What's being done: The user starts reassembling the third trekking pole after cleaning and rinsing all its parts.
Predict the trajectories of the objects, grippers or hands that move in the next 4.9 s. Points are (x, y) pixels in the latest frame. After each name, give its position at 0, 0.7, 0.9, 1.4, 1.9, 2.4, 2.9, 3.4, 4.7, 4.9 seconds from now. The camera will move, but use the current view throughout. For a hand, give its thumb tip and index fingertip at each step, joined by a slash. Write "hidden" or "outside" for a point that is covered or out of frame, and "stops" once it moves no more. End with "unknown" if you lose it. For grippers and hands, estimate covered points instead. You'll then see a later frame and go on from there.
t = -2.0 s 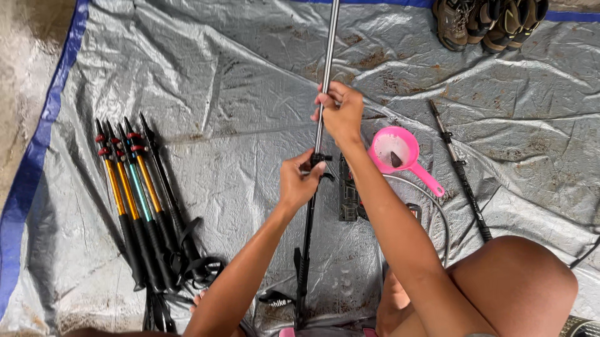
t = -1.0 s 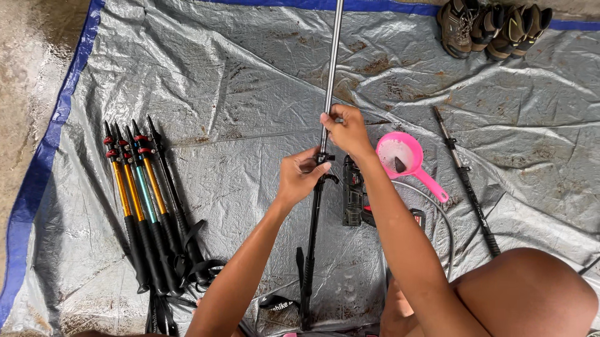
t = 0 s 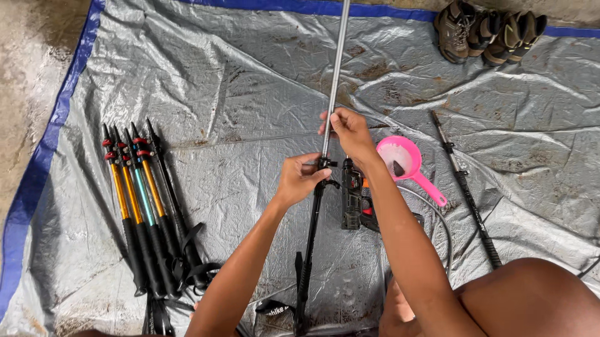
black trekking pole with silver lower shaft: (322, 178) (321, 179) (319, 180) (318, 182) (327, 179) (325, 178) (328, 178) (327, 179) (324, 190) (324, 190)
left hand: (330, 172)/(326, 155) (330, 171)/(327, 155) (328, 166)/(322, 152) (327, 162)/(319, 148) (335, 170)/(333, 156) (333, 164)/(328, 149) (334, 165)/(332, 149) (334, 168)/(330, 153) (328, 159)/(314, 136) (330, 163)/(318, 140)
right hand: (330, 114)/(321, 116) (327, 123)/(321, 127) (318, 130)/(321, 129) (313, 141)/(317, 137) (335, 121)/(330, 127) (323, 135)/(322, 136) (329, 127)/(325, 135) (332, 108)/(325, 114) (315, 136)/(312, 133) (323, 112)/(319, 113)

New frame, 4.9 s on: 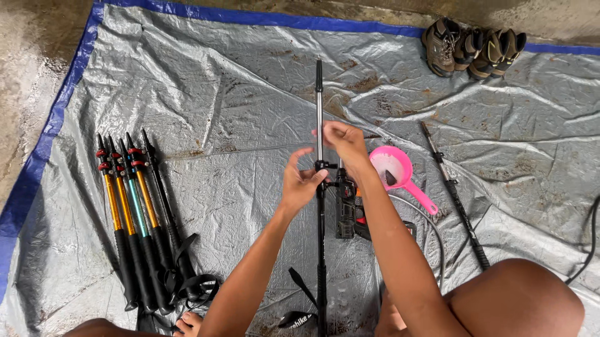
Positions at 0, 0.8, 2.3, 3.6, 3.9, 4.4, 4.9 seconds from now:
black trekking pole with silver lower shaft: (321, 198) (319, 202) (313, 221) (316, 215) (314, 217) (315, 211) (313, 211)
left hand: (327, 172)/(314, 150) (323, 166)/(302, 134) (320, 164)/(293, 134) (312, 156)/(308, 146) (308, 145)/(301, 135) (308, 146)/(304, 138) (317, 149)/(310, 142)
right hand: (319, 124)/(315, 124) (314, 140)/(316, 138) (306, 144)/(316, 143) (312, 139)/(309, 132) (310, 146)/(313, 141) (316, 142)/(317, 135) (326, 145)/(325, 144)

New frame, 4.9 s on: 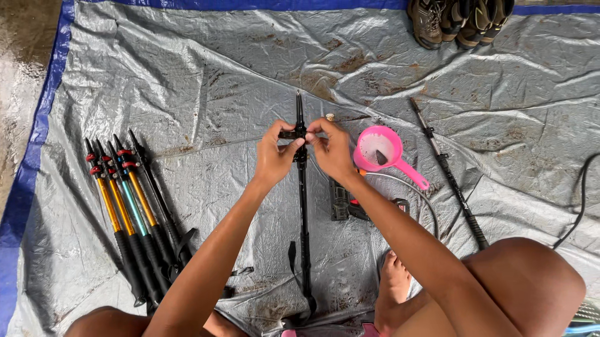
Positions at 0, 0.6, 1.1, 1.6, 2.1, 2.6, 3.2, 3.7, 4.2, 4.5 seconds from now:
left hand: (301, 137)/(293, 131) (300, 138)/(298, 123) (303, 142)/(298, 124) stops
right hand: (310, 132)/(309, 132) (308, 130)/(308, 136) (311, 132)/(308, 138) (311, 134)/(312, 144) (315, 138)/(311, 139) (312, 137)/(310, 137) (314, 131)/(317, 149) (314, 134)/(313, 147) (316, 136)/(317, 152) (314, 129)/(317, 152)

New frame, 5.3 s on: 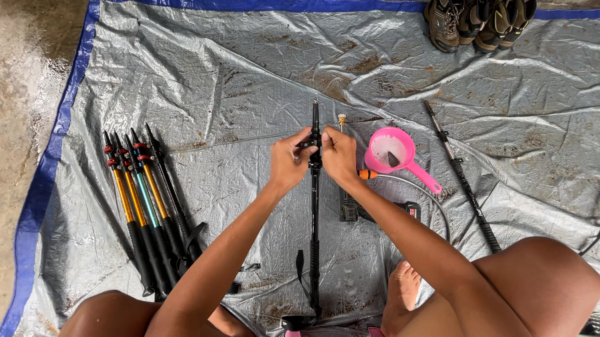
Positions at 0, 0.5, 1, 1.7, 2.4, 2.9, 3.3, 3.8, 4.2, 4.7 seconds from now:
black trekking pole with silver lower shaft: (315, 208) (310, 201) (315, 203) (310, 202) (305, 193) stops
left hand: (316, 145)/(312, 125) (315, 148)/(298, 118) (324, 154)/(306, 124) (308, 143)/(304, 127) (303, 142)/(294, 138) (303, 143)/(300, 136) (298, 142)/(293, 134) (306, 145)/(299, 140) stops
right hand: (329, 132)/(326, 147) (315, 130)/(311, 123) (310, 136)/(304, 131) (312, 138)/(316, 130) (307, 147)/(308, 140) (314, 143)/(313, 143) (312, 145)/(311, 144) (313, 144)/(311, 144) (315, 145)/(314, 146) (317, 142)/(314, 153)

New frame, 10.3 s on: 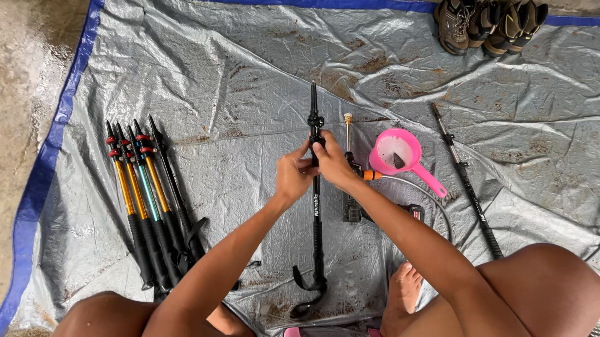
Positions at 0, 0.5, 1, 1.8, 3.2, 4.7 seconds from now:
left hand: (321, 170)/(309, 138) (321, 159)/(311, 135) (310, 154)/(297, 137) (308, 141)/(306, 141) (309, 141)/(306, 141) (315, 149)/(299, 125)
right hand: (318, 140)/(314, 133) (306, 140)/(325, 131) (320, 138)/(317, 142) (332, 134)/(326, 141) (329, 142)/(321, 138) (310, 140)/(312, 126)

